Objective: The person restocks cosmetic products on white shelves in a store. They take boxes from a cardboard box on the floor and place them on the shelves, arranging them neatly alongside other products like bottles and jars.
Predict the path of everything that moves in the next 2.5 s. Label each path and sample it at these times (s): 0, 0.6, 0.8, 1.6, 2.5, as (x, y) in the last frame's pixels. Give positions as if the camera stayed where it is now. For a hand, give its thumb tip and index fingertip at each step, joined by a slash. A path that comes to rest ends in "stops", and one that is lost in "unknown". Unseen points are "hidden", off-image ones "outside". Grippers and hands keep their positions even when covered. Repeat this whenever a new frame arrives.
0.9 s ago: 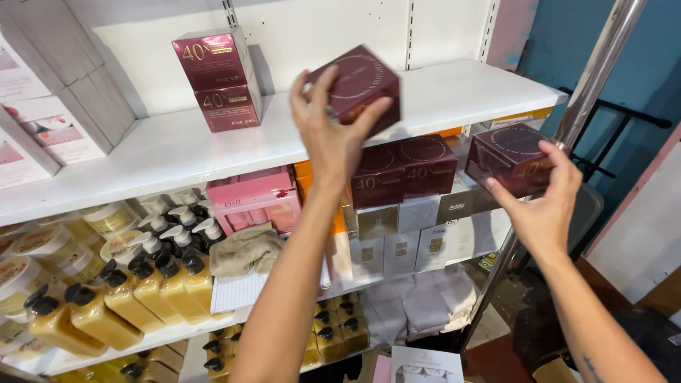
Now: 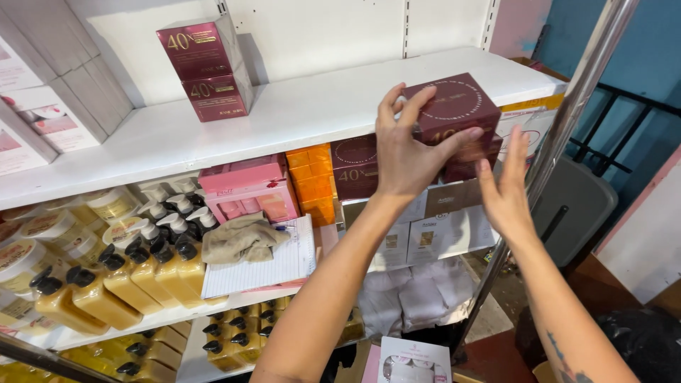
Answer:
maroon 40X cosmetic box: (451, 112) (555, 145) (559, 157) (522, 154) (512, 130)
maroon 40X cosmetic box: (469, 161) (471, 152) (471, 149) stops
left hand: (474, 137)/(431, 90) (535, 165)/(512, 102) (473, 179)/(477, 131) (449, 170)/(453, 143) (453, 162)/(454, 127)
right hand: (474, 167)/(518, 125) (519, 169)/(605, 128) (529, 175)/(606, 142) (540, 147)/(545, 160) (514, 146)/(559, 134)

